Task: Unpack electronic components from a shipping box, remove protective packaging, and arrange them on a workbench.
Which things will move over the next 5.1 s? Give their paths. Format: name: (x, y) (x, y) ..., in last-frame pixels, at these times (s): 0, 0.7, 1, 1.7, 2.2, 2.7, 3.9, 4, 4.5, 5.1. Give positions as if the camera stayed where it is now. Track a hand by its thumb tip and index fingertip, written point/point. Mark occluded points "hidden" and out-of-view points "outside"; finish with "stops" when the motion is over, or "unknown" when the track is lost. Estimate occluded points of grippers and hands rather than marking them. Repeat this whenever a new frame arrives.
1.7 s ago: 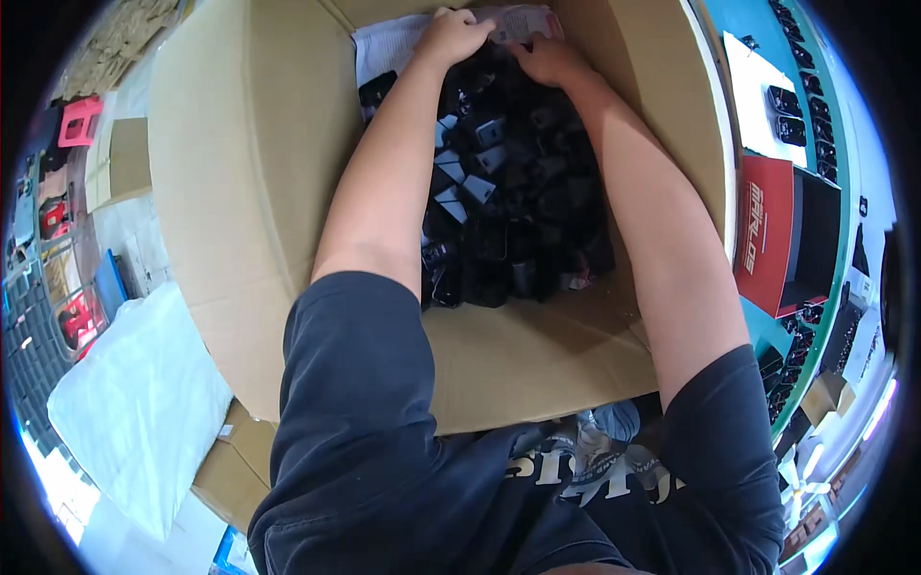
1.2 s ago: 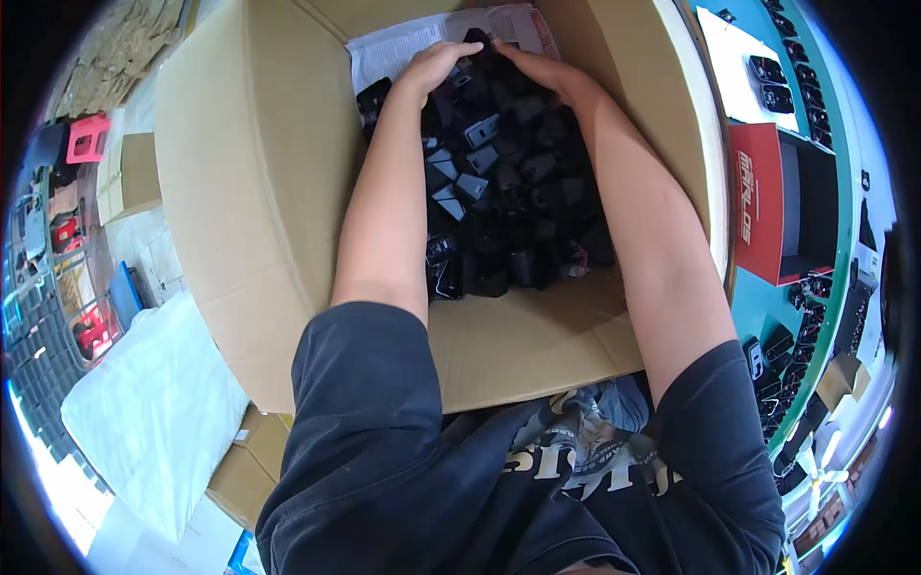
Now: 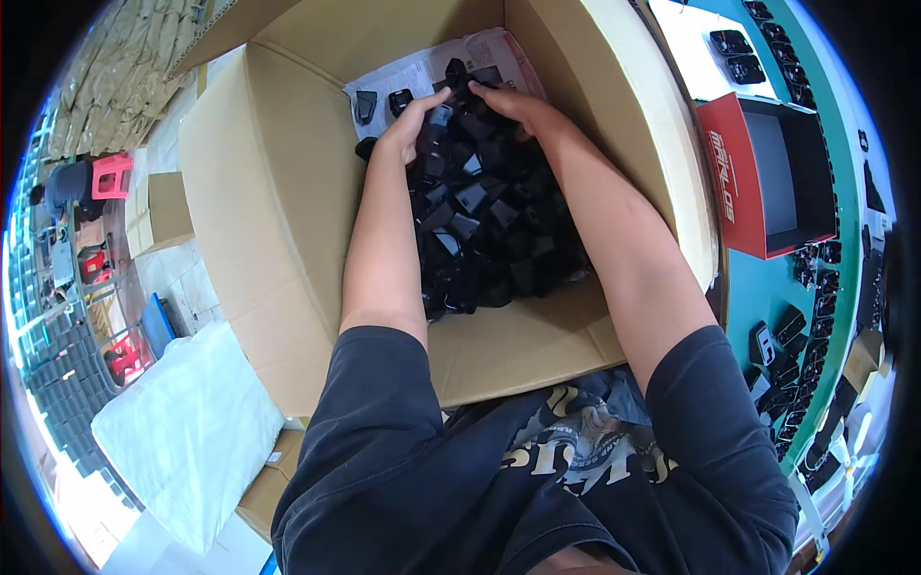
bunch of black plastic shells: (463, 122) (479, 126) (497, 105) (485, 75) (508, 98) (703, 528) (712, 508) (712, 508) hidden hidden
left hand: (446, 91)/(453, 113) (464, 103)/(474, 114) (479, 84)/(482, 92) (475, 35)/(463, 34) (570, 56)/(571, 35) (696, 527)/(724, 520) (667, 493)/(697, 505) (664, 493)/(695, 503) (619, 561)/(635, 554) (498, 283)/(474, 267)
right hand: (466, 80)/(485, 91) (488, 89)/(495, 99) (497, 70)/(495, 84) (535, 45)/(521, 42) (619, 84)/(621, 53) (690, 535)/(708, 535) (691, 507)/(697, 530) (693, 503)/(698, 528) (688, 507)/(684, 548) (699, 512)/(700, 545)

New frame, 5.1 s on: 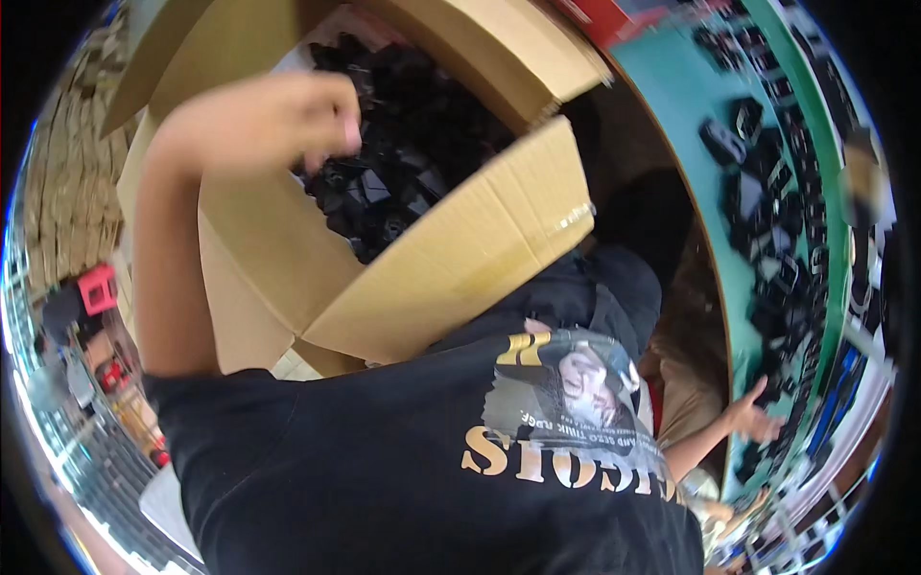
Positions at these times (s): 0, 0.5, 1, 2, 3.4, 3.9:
bunch of black plastic shells: hidden hidden hidden (361, 123) (783, 425) (767, 406)
left hand: (346, 131)/(331, 138) (352, 59)/(355, 68) (302, 100)/(288, 111) (325, 98)/(349, 119) (784, 427)/(797, 408) (768, 408)/(777, 402)
right hand: (765, 372)/(783, 410) (350, 83)/(361, 75) (341, 70)/(361, 55) (333, 96)/(356, 119) (778, 438)/(796, 428) (767, 401)/(774, 417)

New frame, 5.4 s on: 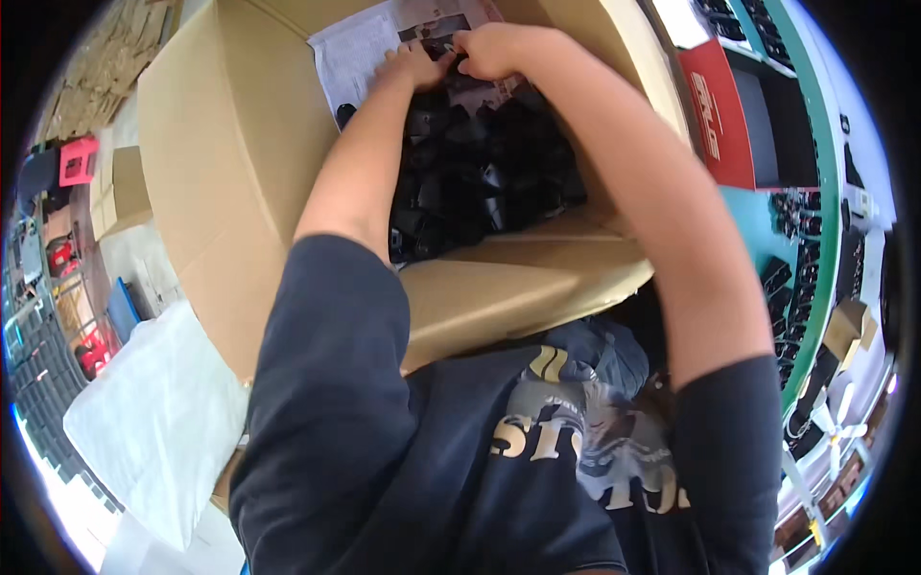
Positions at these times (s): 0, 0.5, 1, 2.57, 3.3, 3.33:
bunch of black plastic shells: hidden (456, 138) (459, 148) (452, 105) (757, 83) (749, 83)
left hand: (428, 57)/(394, 49) (459, 112)/(437, 117) (446, 119)/(442, 145) (424, 65)/(394, 53) (761, 37)/outside (761, 53)/(731, 20)
right hand: (459, 77)/(452, 62) (452, 97)/(466, 82) (451, 121)/(481, 107) (434, 68)/(439, 73) (781, 40)/(744, 46) (784, 41)/(746, 43)

